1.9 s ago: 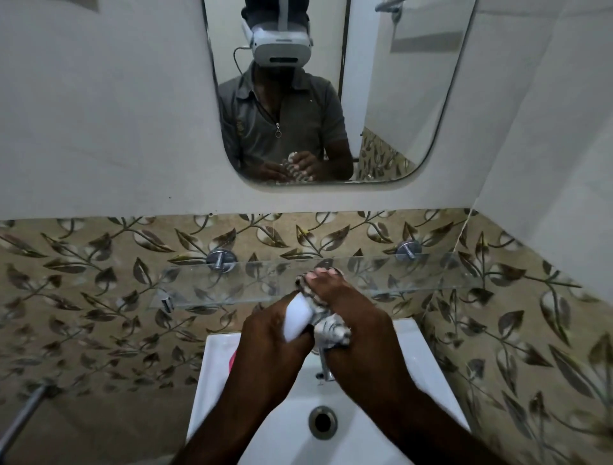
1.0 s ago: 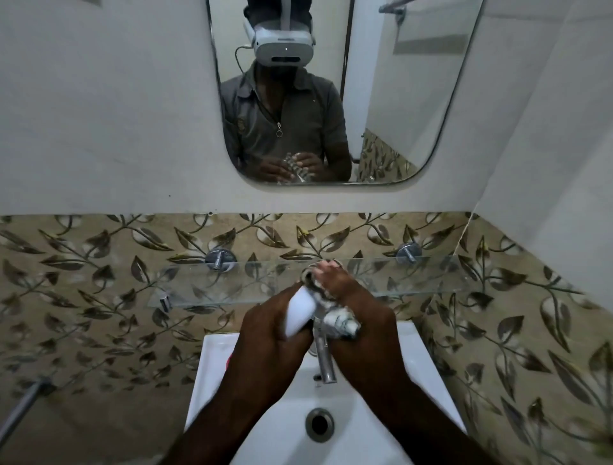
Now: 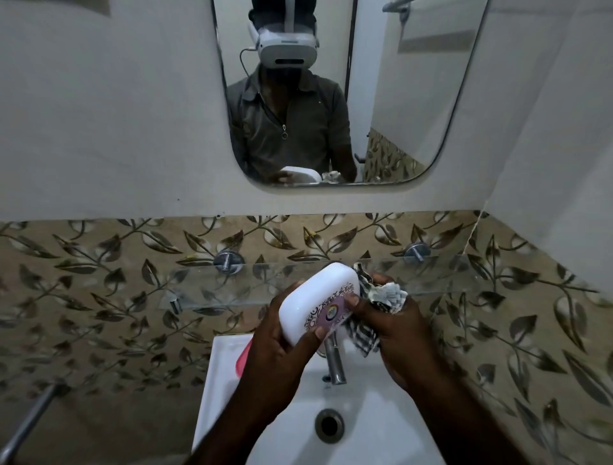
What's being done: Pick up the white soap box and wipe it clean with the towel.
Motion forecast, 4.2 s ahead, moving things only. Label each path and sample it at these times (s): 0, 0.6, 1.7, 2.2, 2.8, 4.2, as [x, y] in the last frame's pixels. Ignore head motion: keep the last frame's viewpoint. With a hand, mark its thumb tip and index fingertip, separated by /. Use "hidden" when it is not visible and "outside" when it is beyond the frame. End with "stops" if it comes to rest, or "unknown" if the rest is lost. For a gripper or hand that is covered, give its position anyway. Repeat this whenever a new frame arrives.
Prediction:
white soap box with purple label: [319, 305] [310, 312] [311, 321] [314, 310] stops
checkered towel: [374, 307] [369, 298] [333, 326] [342, 307] [333, 316] [371, 308]
left hand: [327, 330]/[306, 286] [320, 336]/[305, 288] [332, 324]/[348, 318] [326, 327]/[337, 298] [324, 323]/[341, 311] [326, 341]/[333, 292]
right hand: [346, 297]/[352, 274] [346, 301]/[347, 270] [340, 325]/[309, 293] [341, 312]/[324, 270] [332, 313]/[313, 278] [347, 332]/[342, 282]

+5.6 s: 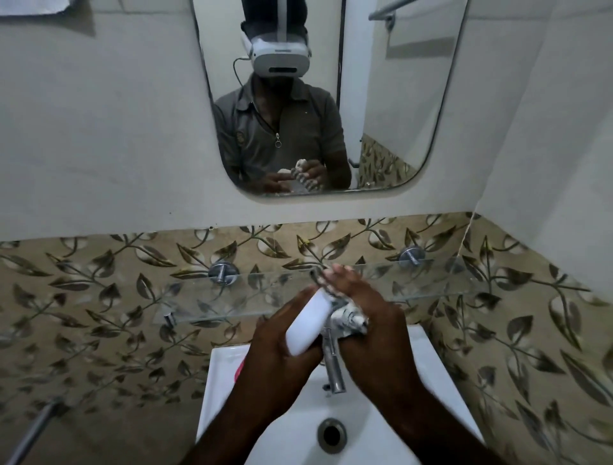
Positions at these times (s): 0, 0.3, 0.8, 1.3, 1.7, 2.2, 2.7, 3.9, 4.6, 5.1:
white soap box with purple label: [309, 321] [309, 324] [311, 313] [302, 325] [299, 312] [296, 313] [287, 315] [285, 276] [321, 298] [387, 270]
checkered towel: [343, 311] [347, 313] [369, 305] [351, 279] [303, 319] [302, 292] [291, 280] [270, 310] [343, 251] [432, 334]
left hand: [325, 342]/[329, 293] [325, 343]/[337, 299] [325, 353]/[307, 300] [289, 325]/[325, 314] [292, 307]/[319, 299] [276, 298]/[313, 288] [267, 297]/[300, 287] [262, 298]/[287, 285] [303, 282]/[320, 272] [404, 278]/[372, 245]
right hand: [337, 317]/[319, 268] [336, 317]/[323, 274] [337, 307]/[339, 276] [333, 293]/[326, 265] [316, 327]/[294, 294] [307, 311]/[291, 271] [298, 300]/[283, 265] [278, 325]/[257, 294] [344, 267]/[330, 239] [431, 321]/[422, 309]

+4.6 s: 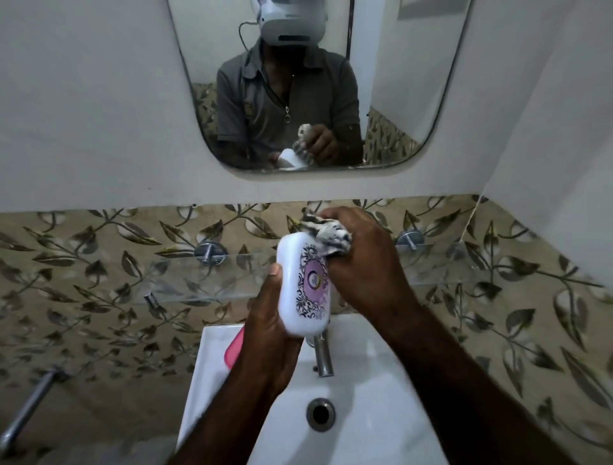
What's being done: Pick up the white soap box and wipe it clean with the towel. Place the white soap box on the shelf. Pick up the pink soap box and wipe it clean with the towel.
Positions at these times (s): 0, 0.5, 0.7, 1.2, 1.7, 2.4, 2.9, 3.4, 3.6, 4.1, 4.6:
white soap box with purple label: [304, 284] [379, 255] [386, 257] [375, 257] stops
checkered towel: [328, 234] [424, 324] [418, 331] [383, 349] [285, 359] [295, 381] [307, 361] [314, 355] [316, 353] [318, 340] [316, 350]
pink slotted soap box: [235, 349] [235, 349] [235, 349] [235, 349] [235, 349] [253, 349] [267, 333] [273, 336] [273, 335] [272, 328] [281, 332]
left hand: [283, 267]/[305, 256] [397, 265]/[365, 228] [403, 267]/[379, 236] [350, 318]/[339, 302] [252, 378]/[210, 346] [248, 377]/[220, 341] [256, 376]/[228, 329] [241, 358]/[241, 335] [239, 353]/[237, 336] [237, 346]/[238, 328] [260, 356]/[249, 332]
right hand: [328, 252]/[315, 221] [424, 311]/[416, 298] [422, 318]/[408, 306] [382, 325]/[368, 319] [277, 346]/[278, 342] [278, 342]/[293, 366] [289, 328]/[285, 322] [297, 338]/[298, 325] [298, 338]/[299, 324] [303, 333]/[301, 313] [309, 335]/[309, 315]

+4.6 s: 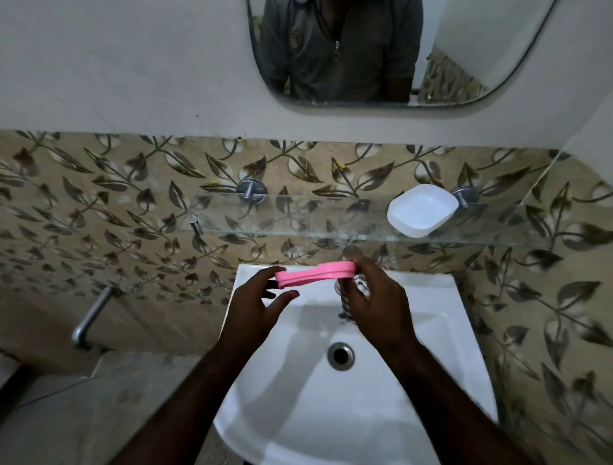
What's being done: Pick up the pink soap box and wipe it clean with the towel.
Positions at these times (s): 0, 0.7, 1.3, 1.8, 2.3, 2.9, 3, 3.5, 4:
checkered towel: [351, 292] [357, 298] [351, 291] [346, 309] [351, 299] [325, 293] [327, 296] [344, 277] [335, 294]
pink slotted soap box: [315, 274] [323, 271] [309, 283] [305, 306] [296, 295] [312, 283] [311, 280] [324, 289] [320, 269]
left hand: [295, 292]/[286, 268] [289, 345]/[287, 329] [295, 333]/[287, 319] [313, 302]/[313, 275] [274, 256]/[312, 276] [301, 248]/[345, 267] [302, 245]/[345, 266] [315, 245]/[354, 260] [305, 246]/[350, 267]
right hand: [345, 277]/[346, 259] [346, 282]/[353, 274] [335, 287]/[338, 270] [329, 296]/[323, 283] [326, 297]/[340, 278] [310, 287]/[313, 268] [309, 284]/[313, 272] [327, 258]/[329, 256] [314, 282]/[322, 283]

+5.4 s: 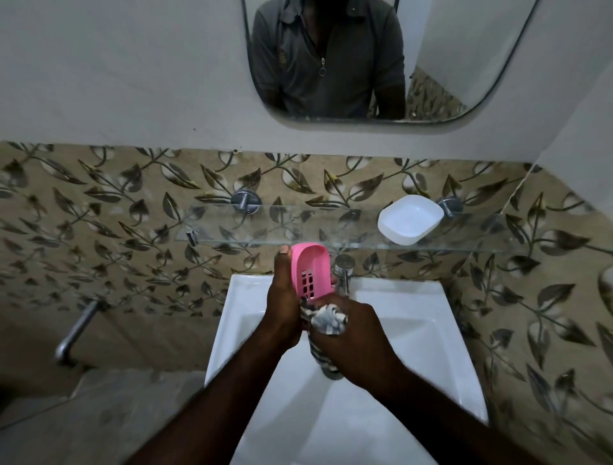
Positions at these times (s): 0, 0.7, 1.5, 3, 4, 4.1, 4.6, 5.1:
checkered towel: [325, 328] [323, 326] [319, 311] [321, 349] [314, 330] [321, 320] [308, 338] [291, 332]
pink slotted soap box: [310, 279] [308, 292] [303, 296] [308, 294] [304, 295] [305, 294] [300, 292] [291, 293]
left hand: [284, 250]/[322, 266] [285, 250]/[323, 272] [281, 260]/[319, 274] [285, 260]/[326, 276] [289, 253]/[319, 276] [292, 252]/[321, 275] [288, 249]/[322, 281] [274, 281]/[299, 277]
right hand: [311, 326]/[314, 324] [320, 333]/[313, 325] [317, 313]/[316, 306] [307, 338]/[308, 336] [323, 336]/[310, 327] [313, 337]/[308, 318] [314, 336]/[298, 327] [288, 335]/[275, 317]

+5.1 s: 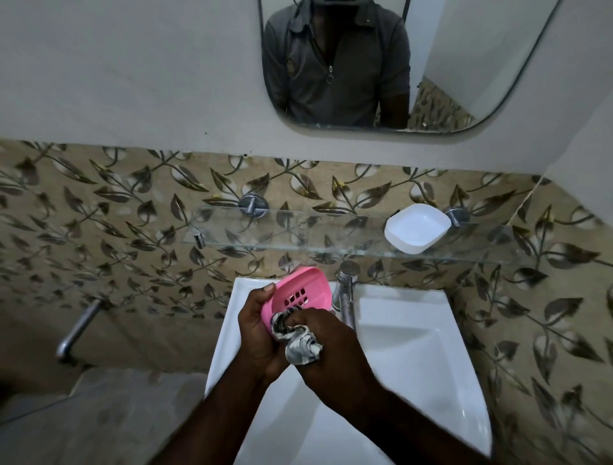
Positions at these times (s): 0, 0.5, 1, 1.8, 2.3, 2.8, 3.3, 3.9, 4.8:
checkered towel: [298, 338] [297, 345] [301, 339] [312, 331] [323, 322] [322, 316] [306, 310] [318, 320] [322, 364]
pink slotted soap box: [297, 299] [304, 304] [300, 299] [311, 297] [308, 298] [292, 292] [289, 274] [301, 287] [311, 314]
left hand: [282, 286]/[305, 283] [283, 289]/[317, 278] [279, 285]/[314, 273] [301, 290]/[327, 274] [300, 283]/[325, 273] [279, 264]/[314, 262] [290, 265]/[327, 276] [292, 265]/[332, 285] [288, 279]/[333, 298]
right hand: [294, 341]/[282, 322] [295, 349]/[281, 336] [299, 347]/[285, 335] [313, 340]/[309, 330] [325, 330]/[316, 320] [337, 327]/[306, 305] [289, 311]/[285, 310] [303, 326]/[297, 307] [331, 372]/[313, 359]

